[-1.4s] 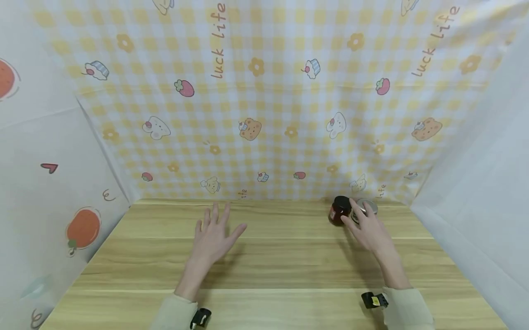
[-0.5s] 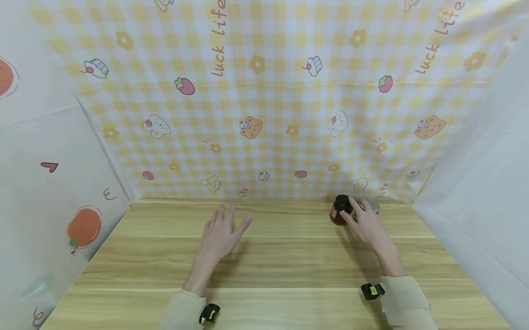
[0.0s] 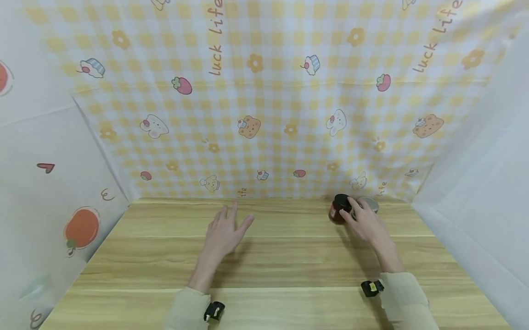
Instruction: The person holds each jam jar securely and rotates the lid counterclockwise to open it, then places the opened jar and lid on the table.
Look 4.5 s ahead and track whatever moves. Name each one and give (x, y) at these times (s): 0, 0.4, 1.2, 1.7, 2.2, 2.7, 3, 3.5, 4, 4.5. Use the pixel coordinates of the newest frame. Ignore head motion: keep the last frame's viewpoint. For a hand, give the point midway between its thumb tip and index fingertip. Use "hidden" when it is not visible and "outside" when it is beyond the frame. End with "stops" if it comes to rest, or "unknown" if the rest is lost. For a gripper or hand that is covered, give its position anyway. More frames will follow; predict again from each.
left hand: (240, 208) (245, 209) (257, 211) (264, 211) (273, 211) (282, 212) (287, 213) (294, 213) (302, 215) (310, 218)

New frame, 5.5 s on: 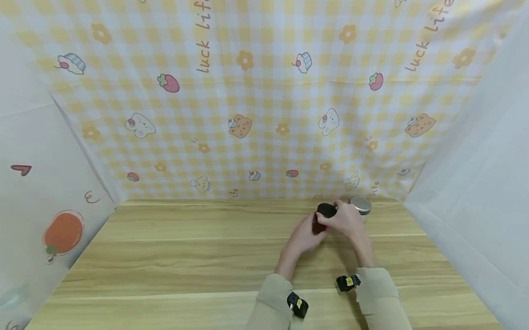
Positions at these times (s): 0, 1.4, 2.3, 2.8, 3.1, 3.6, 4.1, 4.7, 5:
glass jar of red jam: (321, 223) (320, 218) (318, 216) (313, 217) (309, 216) (306, 215) (298, 216) (290, 219) (286, 222)
black jar lid with white inside: (326, 209) (327, 206) (325, 204) (319, 205) (315, 204) (311, 203) (303, 205) (296, 207) (292, 210)
left hand: (324, 224) (326, 217) (326, 219) (320, 219) (316, 219) (313, 219) (304, 220) (297, 224) (293, 225)
right hand: (324, 213) (323, 211) (319, 206) (312, 206) (308, 206) (305, 206) (297, 207) (289, 212) (285, 214)

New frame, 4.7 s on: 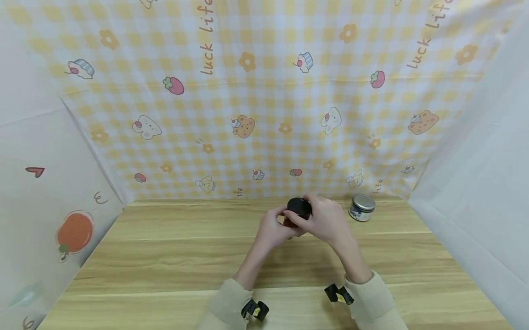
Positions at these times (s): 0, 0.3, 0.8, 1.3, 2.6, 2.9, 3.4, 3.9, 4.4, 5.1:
glass jar of red jam: (293, 217) (290, 220) (281, 222) (272, 224) (270, 229) (270, 230) (272, 236) (273, 243) (273, 249) (271, 261)
black jar lid with white inside: (299, 205) (295, 208) (285, 210) (276, 211) (274, 216) (274, 218) (274, 222) (274, 226) (274, 231) (271, 239)
left hand: (300, 222) (297, 223) (288, 226) (278, 227) (277, 236) (277, 238) (274, 245) (272, 251) (272, 258) (269, 269)
right hand: (293, 210) (288, 212) (278, 214) (270, 216) (265, 221) (267, 224) (265, 227) (265, 231) (264, 236) (261, 247)

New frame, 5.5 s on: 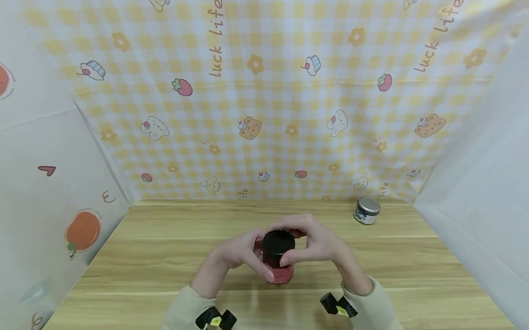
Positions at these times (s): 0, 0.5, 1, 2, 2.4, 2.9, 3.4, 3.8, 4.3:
glass jar of red jam: (278, 262) (279, 257) (277, 250) (278, 227) (277, 227) (277, 227) (277, 230) (278, 233) (279, 239)
black jar lid with white inside: (279, 241) (279, 238) (278, 232) (288, 215) (288, 216) (289, 216) (288, 220) (288, 222) (288, 229)
left hand: (276, 268) (277, 264) (277, 255) (287, 227) (284, 224) (285, 226) (286, 234) (286, 240) (283, 248)
right hand: (270, 248) (275, 239) (277, 233) (280, 216) (280, 217) (280, 220) (280, 224) (280, 227) (280, 233)

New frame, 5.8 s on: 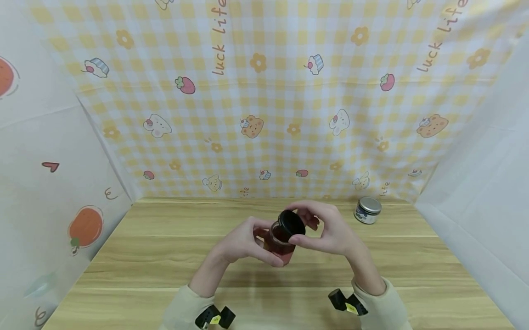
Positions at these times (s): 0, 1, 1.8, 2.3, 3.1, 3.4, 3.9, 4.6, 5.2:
glass jar of red jam: (279, 243) (272, 228) (255, 224) (245, 223) (227, 222) (221, 222) (214, 221) (205, 222) (201, 226)
black jar lid with white inside: (292, 223) (290, 210) (279, 211) (271, 212) (251, 218) (244, 222) (241, 227) (236, 232) (233, 234)
left hand: (282, 254) (276, 235) (261, 229) (250, 228) (230, 226) (224, 226) (214, 223) (203, 223) (199, 229)
right hand: (287, 225) (287, 213) (274, 213) (266, 214) (246, 222) (240, 226) (235, 231) (230, 237) (226, 239)

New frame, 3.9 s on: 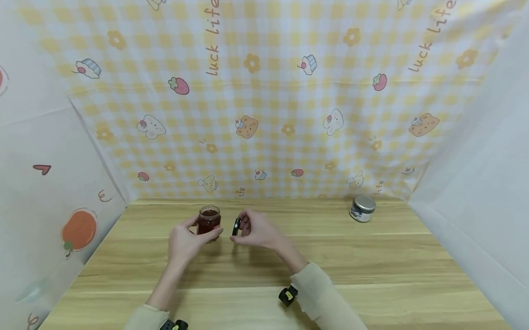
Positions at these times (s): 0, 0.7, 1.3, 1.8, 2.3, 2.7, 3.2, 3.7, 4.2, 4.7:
glass jar of red jam: (209, 222) (201, 223) (197, 227) (192, 226) (187, 227) (183, 227) (181, 225) (180, 224) (176, 222) (175, 220)
black jar lid with white inside: (236, 227) (232, 232) (229, 234) (227, 234) (225, 238) (218, 238) (209, 236) (206, 233) (205, 230) (203, 227)
left hand: (210, 223) (199, 224) (194, 230) (190, 230) (186, 231) (183, 230) (182, 230) (179, 229) (176, 229) (174, 226)
right hand: (230, 232) (226, 237) (222, 240) (220, 239) (221, 242) (215, 244) (206, 242) (203, 239) (202, 236) (200, 233)

